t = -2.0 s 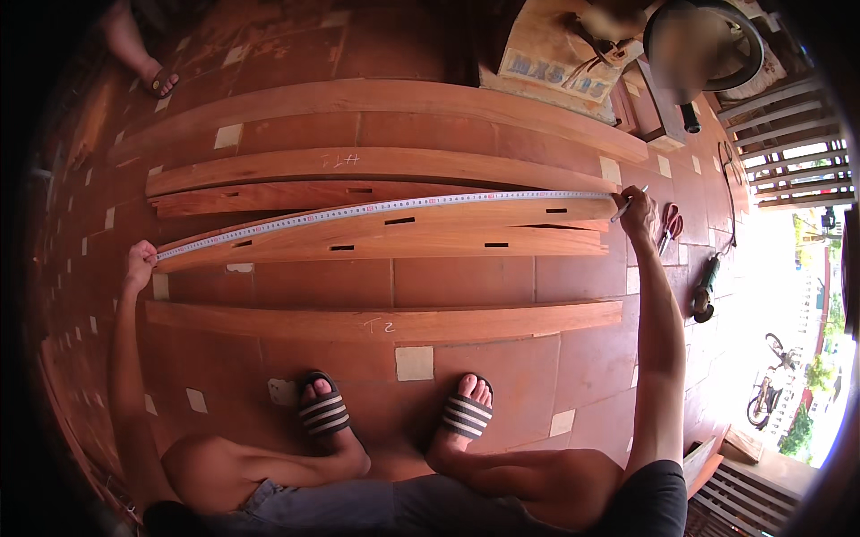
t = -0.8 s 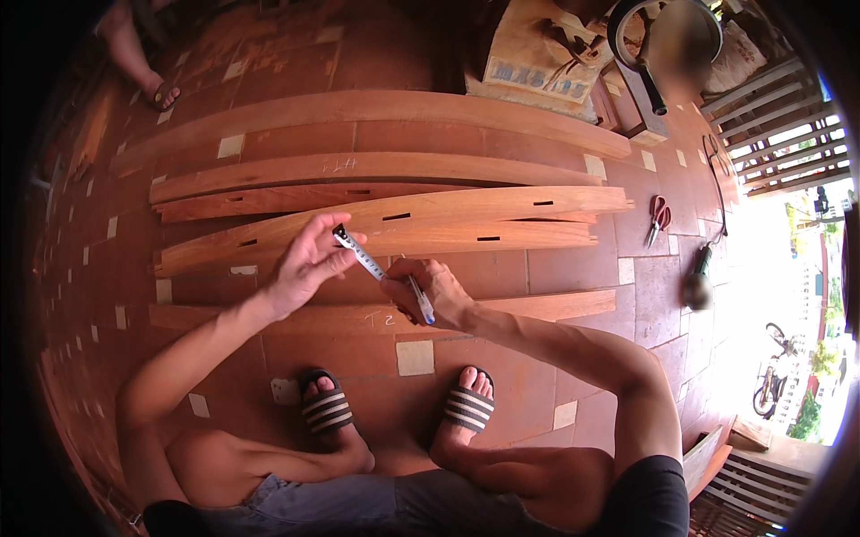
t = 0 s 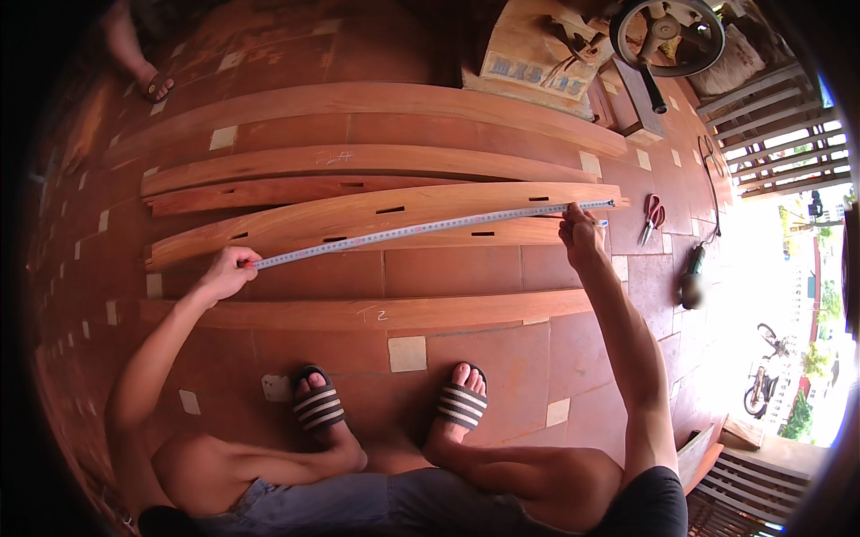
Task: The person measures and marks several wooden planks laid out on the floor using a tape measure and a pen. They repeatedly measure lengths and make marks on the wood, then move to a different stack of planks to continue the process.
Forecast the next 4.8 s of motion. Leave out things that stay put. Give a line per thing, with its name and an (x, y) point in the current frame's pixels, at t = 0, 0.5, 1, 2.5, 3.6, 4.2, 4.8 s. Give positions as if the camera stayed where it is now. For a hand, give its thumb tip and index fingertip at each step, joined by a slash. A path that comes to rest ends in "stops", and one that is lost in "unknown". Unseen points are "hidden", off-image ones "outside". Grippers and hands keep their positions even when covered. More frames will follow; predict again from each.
red and black tape measure: (410, 230) (448, 207) (435, 202) (418, 198) (423, 197) (411, 199) (423, 198)
pen with blue cap: (597, 222) (608, 205) (605, 198) (548, 184) (549, 191) stops
left hand: (255, 272)/(260, 267) (260, 235)/(257, 237) (258, 231)/(256, 231) (264, 225)/(262, 223) stops
right hand: (571, 201)/(567, 206) (595, 194)/(596, 203) (590, 187)/(595, 199) (533, 171)/(518, 178) (520, 191)/(520, 191) stops

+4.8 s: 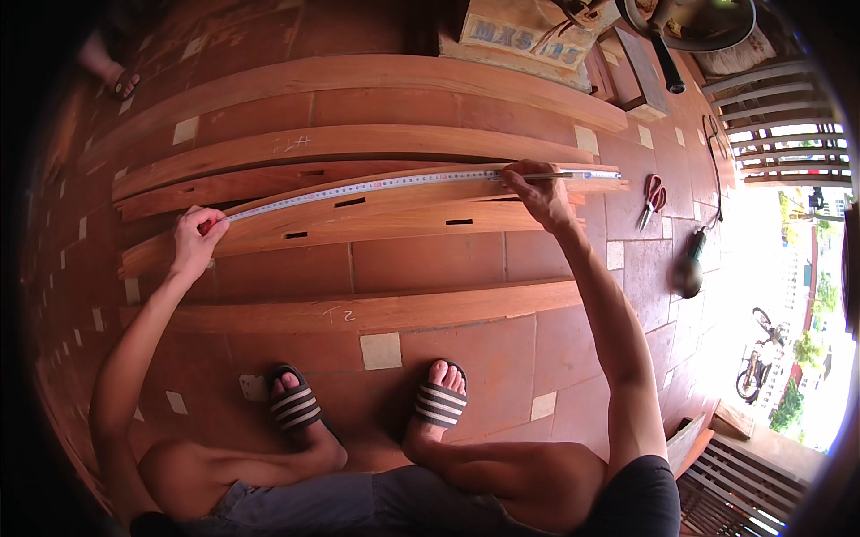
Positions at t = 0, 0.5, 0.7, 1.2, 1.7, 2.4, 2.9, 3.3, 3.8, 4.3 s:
red and black tape measure: (390, 184) (389, 182) (388, 183) (390, 182) (398, 182) (411, 180) (401, 181) stops
pen with blue cap: (539, 176) (539, 176) (539, 175) (542, 173) (557, 174) (559, 175) (531, 173) (516, 175) (513, 176) (512, 198)
left hand: (222, 222)/(219, 221) (223, 222)/(219, 222) (222, 223)/(218, 223) (222, 222)/(219, 221) (239, 219)/(235, 218) (258, 213)/(254, 211) (257, 213)/(252, 211) (258, 212)/(252, 212) (259, 212)/(253, 212) (255, 219)/(251, 217)
right hand: (503, 172)/(504, 176) (501, 173)/(503, 175) (501, 174)/(504, 177) (507, 169)/(502, 173) (522, 166)/(517, 169) (529, 166)/(522, 168) (495, 172)/(491, 173) (479, 174)/(476, 174) (475, 174)/(474, 175) (468, 199)/(465, 199)

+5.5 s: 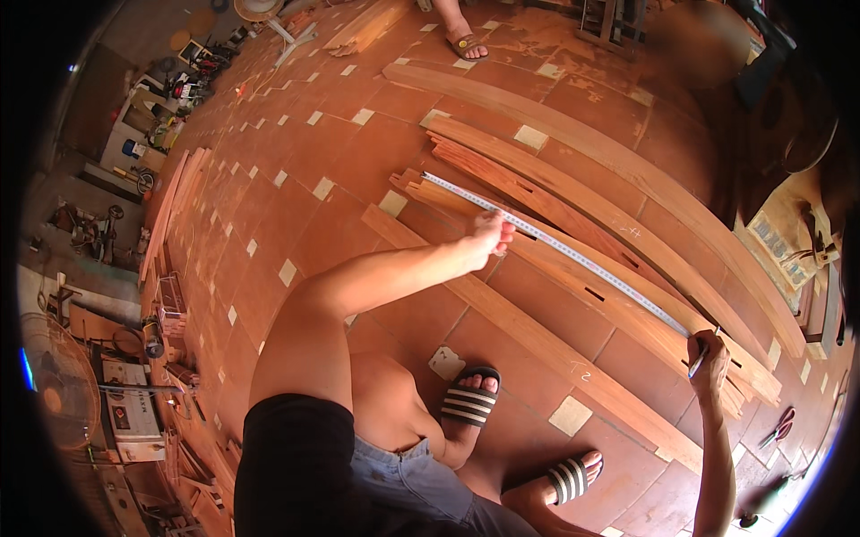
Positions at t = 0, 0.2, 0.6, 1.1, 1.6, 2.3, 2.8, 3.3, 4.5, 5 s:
red and black tape measure: (567, 251) (566, 250) (583, 254) (571, 250) (570, 253) (569, 251) (553, 243) stops
pen with blue cap: (701, 354) (698, 350) (707, 346) (705, 348) (706, 349) (696, 342) (620, 271) (604, 270) (630, 284) (631, 283)
left hand: (501, 210)/(506, 217) (494, 204)/(503, 217) (542, 274)/(536, 277) (679, 319)/(679, 313) (679, 316)/(677, 315) (678, 312)/(677, 312) (678, 323)/(677, 319) (681, 326)/(680, 321) (655, 295)/(654, 302) (647, 283)/(647, 299)
right hand: (694, 337)/(697, 340) (690, 332)/(695, 336) (701, 331)/(705, 331) (700, 333)/(703, 332) (698, 331)/(703, 329) (687, 293)/(692, 276) (593, 256)/(593, 257) (579, 256)/(577, 255) (605, 270)/(601, 265) (606, 270)/(600, 266)

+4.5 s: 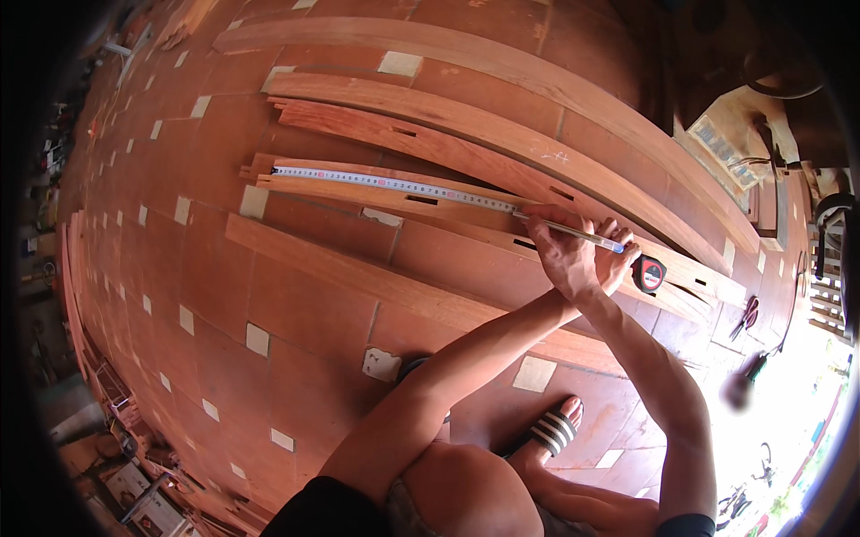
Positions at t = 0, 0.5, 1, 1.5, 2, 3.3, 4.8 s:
red and black tape measure: (454, 195) (452, 193) (459, 193) (456, 193) (469, 195) (638, 222) (612, 237)
pen with blue cap: (570, 231) (569, 227) (569, 231) (564, 230) (573, 233) (725, 294) (690, 285)
left hand: (602, 237)/(601, 242) (588, 220)/(589, 236) (617, 250)/(616, 248) (617, 250)/(618, 246) (625, 256)/(626, 255) (511, 165)/(501, 164) (483, 195)/(481, 192)
right hand: (533, 220)/(526, 211) (534, 219)/(524, 212) (530, 219)/(524, 214) (530, 219)/(523, 212) (538, 222)/(532, 215) (714, 274)/(715, 266) (683, 271)/(689, 269)

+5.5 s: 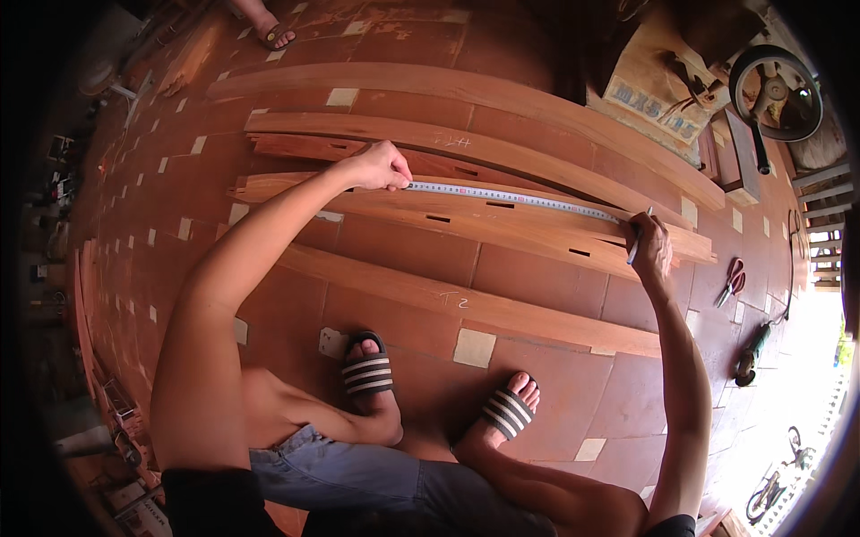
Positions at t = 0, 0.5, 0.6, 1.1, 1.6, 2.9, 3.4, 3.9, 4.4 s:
red and black tape measure: (520, 199) (523, 199) (521, 198) (522, 200) (498, 285) (479, 223) (506, 172) (513, 173) (483, 140)
pen with blue cap: (638, 238) (636, 239) (634, 237) (632, 239) (515, 299) (550, 225) (674, 236) (659, 233) (599, 266)
left hand: (404, 183)/(404, 183) (399, 183)/(399, 183) (397, 183)/(397, 183) (399, 185)/(400, 184) (444, 224)/(461, 178) (490, 243)/(478, 232) (383, 167)/(395, 161) (418, 163)/(411, 160) (396, 131)/(386, 130)
right hand: (625, 223)/(634, 223) (623, 221)/(633, 223) (622, 222)/(631, 223) (620, 225)/(627, 225) (499, 285)/(498, 283) (517, 206)/(516, 209) (646, 202)/(638, 210) (631, 202)/(624, 213) (588, 242)/(590, 237)

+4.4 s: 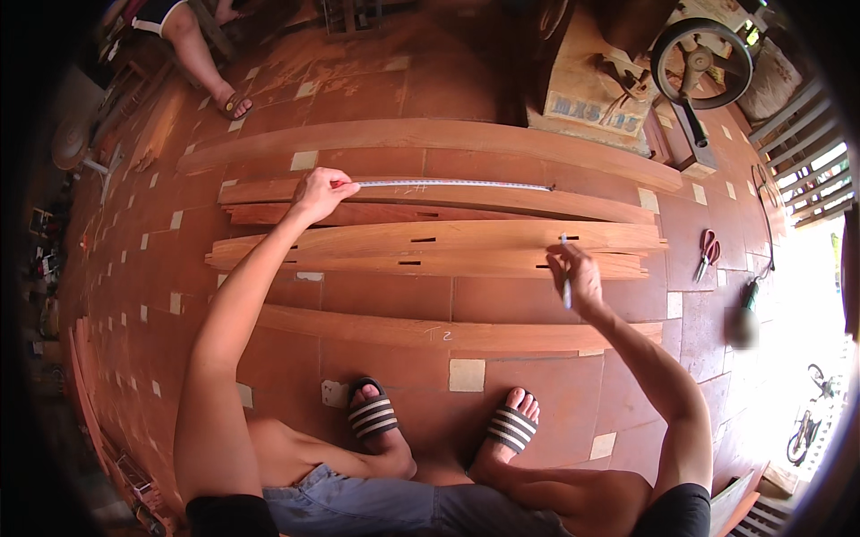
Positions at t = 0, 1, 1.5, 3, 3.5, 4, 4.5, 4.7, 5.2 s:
red and black tape measure: (437, 181) (423, 163) (419, 162) (420, 164) (420, 166) (423, 167) (444, 202) (466, 213) (487, 236)
pen with blue cap: (566, 275) (540, 320) (546, 312) (552, 296) (569, 271) (559, 261) (554, 279) (586, 283) (609, 260)
left hand: (357, 187)/(348, 188) (340, 177)/(331, 180) (335, 177)/(327, 180) (333, 179)/(325, 182) (334, 179)/(325, 182) (337, 180)/(328, 183) (358, 207)/(349, 209) (378, 219)/(368, 220) (391, 238)/(381, 239)
right hand: (550, 256)/(552, 251) (528, 316)/(531, 305) (533, 309)/(536, 298) (567, 285)/(567, 278) (600, 279)/(603, 279) (582, 250)/(589, 258) (586, 279)/(590, 280) (586, 271)/(583, 261) (582, 246)/(579, 238)

